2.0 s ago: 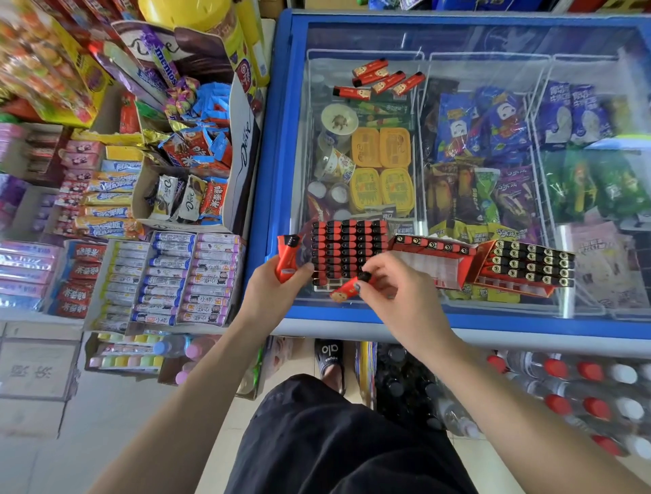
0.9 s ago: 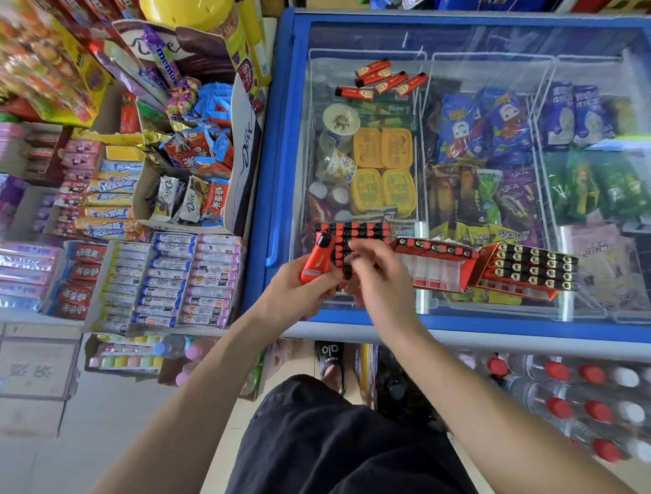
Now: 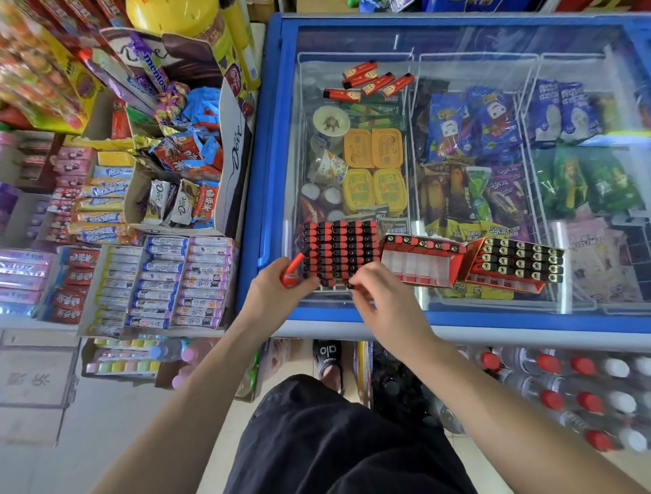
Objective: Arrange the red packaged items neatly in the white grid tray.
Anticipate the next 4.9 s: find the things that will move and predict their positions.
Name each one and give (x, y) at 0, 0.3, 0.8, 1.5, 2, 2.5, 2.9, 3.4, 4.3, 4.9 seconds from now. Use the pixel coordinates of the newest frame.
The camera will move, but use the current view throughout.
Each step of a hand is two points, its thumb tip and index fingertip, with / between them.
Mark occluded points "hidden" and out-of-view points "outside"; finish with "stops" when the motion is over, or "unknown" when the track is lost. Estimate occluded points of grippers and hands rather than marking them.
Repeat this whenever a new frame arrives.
red lighter: (294, 268) (303, 264) (322, 266) (368, 281) hidden hidden hidden hidden hidden hidden
red lighter: hidden hidden (305, 280) (297, 302) (321, 291) (352, 279) (384, 273) (372, 286) hidden hidden
bunch of three red lighters: (355, 80) (355, 80) (355, 80) (355, 80) (355, 80) (355, 80) (355, 80) (355, 80) (355, 80) (360, 65)
pair of red lighters: (388, 85) (388, 85) (388, 85) (388, 85) (388, 85) (388, 85) (388, 85) (388, 85) (388, 85) (399, 70)
left hand: (316, 277)/(290, 286) (320, 278)/(303, 281) (334, 267)/(318, 289) (312, 267)/(304, 271) (316, 267)/(313, 273) (324, 272)/(330, 269) (346, 260)/(349, 259) (353, 288)/(345, 256) (355, 143)/(348, 107) (340, 104)/(363, 62)
right hand: (354, 290)/(354, 286) (349, 294)/(346, 284) (362, 275)/(353, 257) (377, 278)/(377, 270) (370, 292)/(362, 289) (389, 293)/(375, 260) (402, 280)/(396, 266) (382, 296)/(379, 287) (397, 175)/(390, 127) (403, 114)/(378, 68)

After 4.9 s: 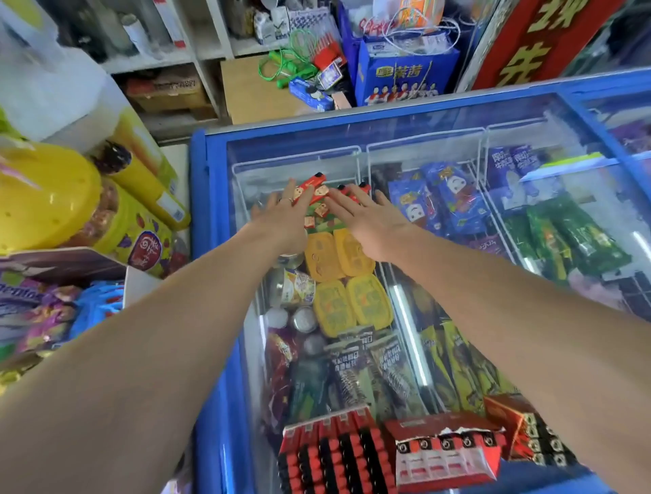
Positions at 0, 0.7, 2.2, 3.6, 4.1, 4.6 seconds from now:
bunch of three red lighters: (307, 189) (302, 221) outside outside outside outside
pair of red lighters: (354, 190) hidden outside outside outside outside
left hand: (292, 236)/(310, 183) (294, 249)/(297, 223) outside outside outside outside
right hand: (369, 234)/(330, 190) (361, 259)/(357, 230) outside outside outside outside

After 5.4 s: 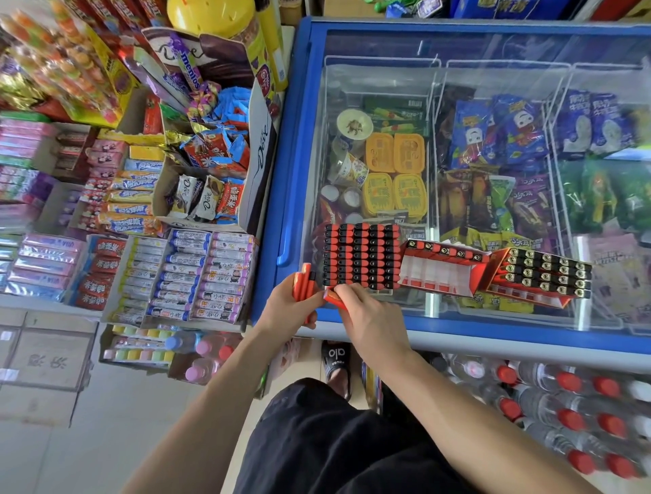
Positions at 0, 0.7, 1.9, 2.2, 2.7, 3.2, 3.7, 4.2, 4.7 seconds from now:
bunch of three red lighters: (304, 286) (308, 279) (312, 281) (309, 279) (314, 268) (337, 265) (314, 279) (316, 279) (316, 270)
pair of red lighters: (333, 297) (359, 306) hidden hidden hidden hidden hidden hidden hidden
red lighter: hidden hidden hidden hidden hidden (359, 279) (384, 301) (362, 292) hidden
left hand: (323, 293)/(313, 294) (329, 288)/(315, 289) (346, 290)/(324, 287) (342, 287)/(321, 287) (333, 263)/(334, 277) (353, 263)/(369, 266) (330, 281)/(318, 295) (339, 283)/(326, 287) (328, 265)/(320, 272)
right hand: (338, 304)/(341, 293) (370, 312)/(354, 296) (358, 308)/(354, 294) (357, 308)/(349, 288) (364, 288)/(359, 277) (356, 294)/(381, 249) (393, 304)/(382, 286) (377, 310)/(370, 296) (370, 307)/(364, 292)

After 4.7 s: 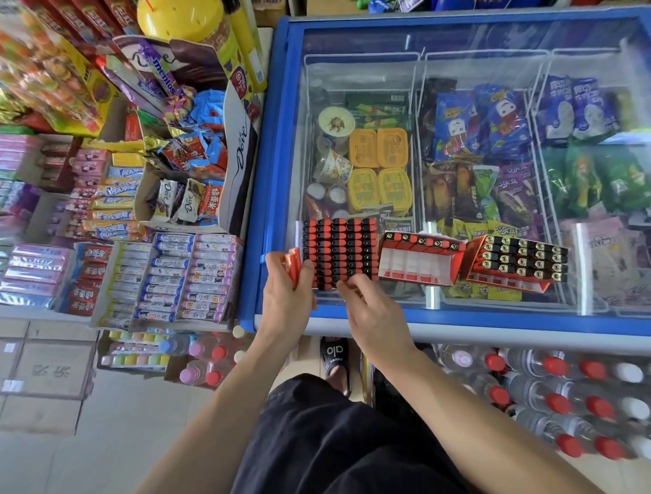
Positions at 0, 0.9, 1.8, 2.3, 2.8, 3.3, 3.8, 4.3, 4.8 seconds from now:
red box of gold-topped lighters: (517, 263) (517, 263) (517, 263) (517, 263) (517, 263) (517, 263) (517, 263) (517, 263) (495, 255)
red lighter: hidden hidden (325, 276) (350, 273) (395, 278) (373, 290) hidden hidden hidden
left hand: (305, 261)/(297, 268) (321, 252)/(319, 268) (321, 259)/(331, 272) (341, 244)/(344, 249) (352, 258)/(329, 237) (358, 285)/(337, 244) (357, 286)/(338, 244) (363, 282)/(338, 241) (419, 269)/(419, 213)
right hand: (351, 300)/(344, 286) (366, 276)/(362, 264) (366, 301)/(360, 292) (378, 299)/(360, 266) (405, 281)/(401, 270) (377, 298)/(376, 289) (376, 295)/(377, 293) (379, 296)/(375, 287) (492, 262)/(518, 218)

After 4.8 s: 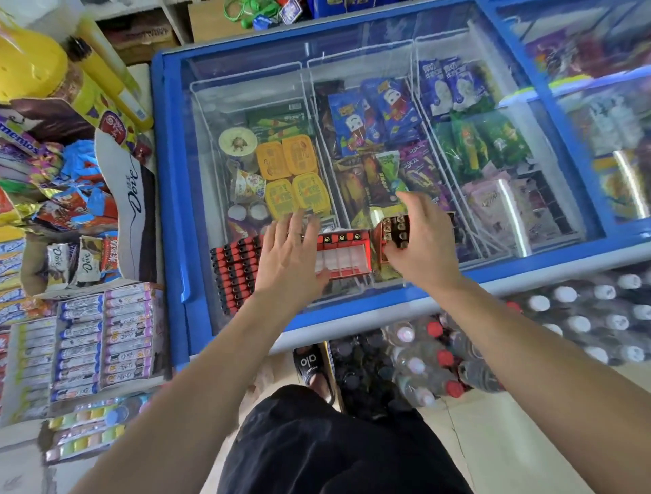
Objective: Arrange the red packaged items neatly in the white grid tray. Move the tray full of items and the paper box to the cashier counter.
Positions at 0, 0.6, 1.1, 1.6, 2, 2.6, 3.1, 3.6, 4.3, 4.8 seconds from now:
red paper box with one row of lighters: (341, 255) (348, 250) (347, 247) (335, 247) (341, 244) (356, 233) (295, 271) (111, 459) outside outside
red box of gold-topped lighters: (394, 234) (415, 240) (421, 240) (416, 245) (426, 240) (449, 227) (414, 226) (208, 369) outside outside
left hand: (330, 266)/(315, 214) (326, 231)/(339, 224) (322, 247)/(325, 216) (326, 239)/(308, 233) (314, 230)/(311, 219) (325, 222)/(325, 211) (247, 293)/(262, 275) outside outside outside
right hand: (392, 242)/(400, 197) (436, 250)/(435, 215) (435, 272)/(439, 226) (423, 274)/(434, 241) (438, 276)/(447, 235) (461, 270)/(460, 220) (439, 271)/(421, 202) (280, 379)/(217, 332) outside outside

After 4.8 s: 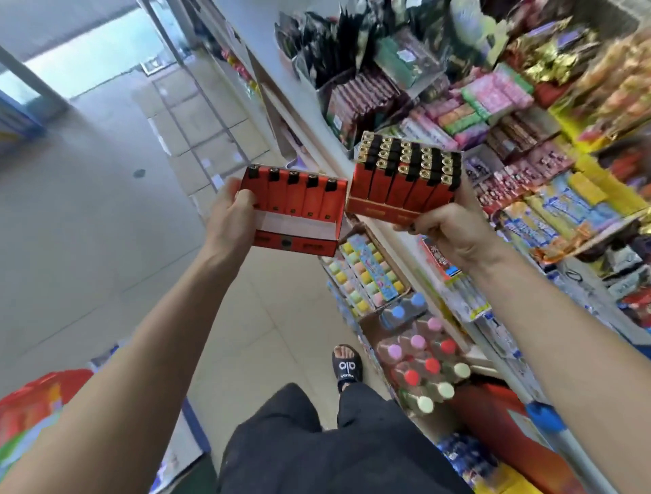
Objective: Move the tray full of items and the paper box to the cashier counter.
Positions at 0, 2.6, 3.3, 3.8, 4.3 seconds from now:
red paper box with one row of lighters: (293, 210) outside outside outside outside
red box of gold-topped lighters: (403, 180) outside outside outside outside
left hand: (249, 196)/(263, 189) outside outside outside outside
right hand: (419, 238)/(416, 171) outside outside outside outside

